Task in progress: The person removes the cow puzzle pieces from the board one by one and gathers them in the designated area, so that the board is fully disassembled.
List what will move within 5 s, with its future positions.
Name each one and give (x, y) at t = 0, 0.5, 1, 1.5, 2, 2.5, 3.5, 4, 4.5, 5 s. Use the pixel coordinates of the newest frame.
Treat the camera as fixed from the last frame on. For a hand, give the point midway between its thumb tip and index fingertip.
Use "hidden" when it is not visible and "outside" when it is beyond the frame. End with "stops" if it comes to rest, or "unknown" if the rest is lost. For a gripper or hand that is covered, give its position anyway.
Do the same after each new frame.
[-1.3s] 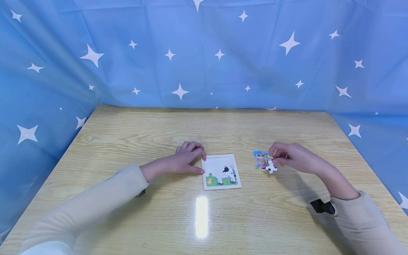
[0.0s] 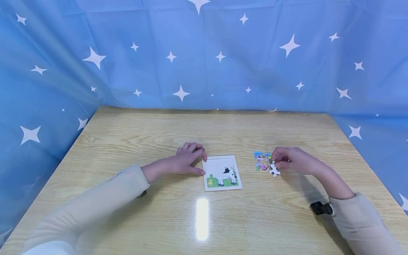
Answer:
right hand: (279, 164) (278, 164) (279, 165) (279, 164) (272, 165) (263, 167) (245, 169) (239, 170) (234, 171) (230, 173)

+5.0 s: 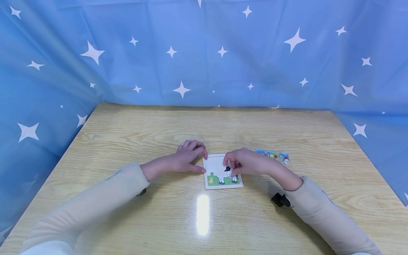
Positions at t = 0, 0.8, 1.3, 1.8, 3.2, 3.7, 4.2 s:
black-spotted cow-back puzzle piece: (229, 169) (229, 169) (229, 169) (229, 172) (248, 167) (260, 166) (269, 165)
right hand: (232, 172) (232, 172) (235, 170) (234, 175) (253, 169) (264, 169) (273, 165)

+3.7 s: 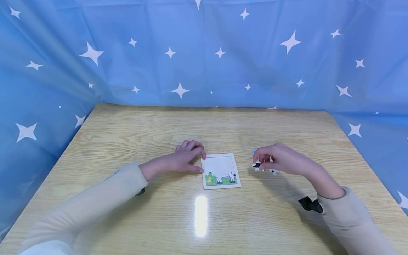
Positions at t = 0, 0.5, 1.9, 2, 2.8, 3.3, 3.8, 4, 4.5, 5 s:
black-spotted cow-back puzzle piece: (258, 165) (266, 164) (284, 166) stops
right hand: (262, 169) (271, 164) (287, 163) (287, 164) (288, 165) (288, 165) (281, 164) (277, 165) (266, 167) (257, 167)

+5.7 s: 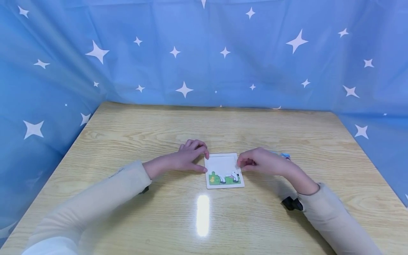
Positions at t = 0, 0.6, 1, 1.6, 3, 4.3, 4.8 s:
right hand: (244, 171) (234, 174) (229, 176) (223, 178) (222, 182) (222, 181) (223, 177)

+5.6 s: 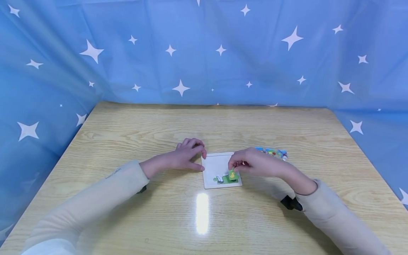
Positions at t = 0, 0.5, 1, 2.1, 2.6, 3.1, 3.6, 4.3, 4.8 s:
green puzzle piece with yellow chick: (233, 176) (244, 174) (252, 174) (262, 174) (263, 174) (263, 177) stops
right hand: (237, 172) (247, 172) (256, 171) (266, 170) (267, 169) (266, 168) (260, 171) (249, 173) (240, 171)

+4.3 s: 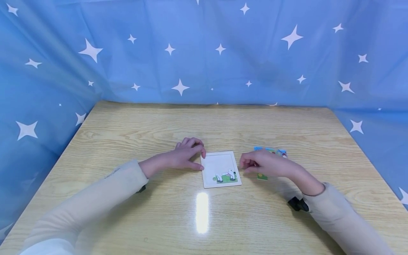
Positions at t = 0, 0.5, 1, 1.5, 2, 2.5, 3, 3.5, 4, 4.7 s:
right hand: (248, 172) (240, 171) (232, 174) (228, 179) (226, 179) (226, 179) (226, 180) (226, 179) (226, 178) (232, 175)

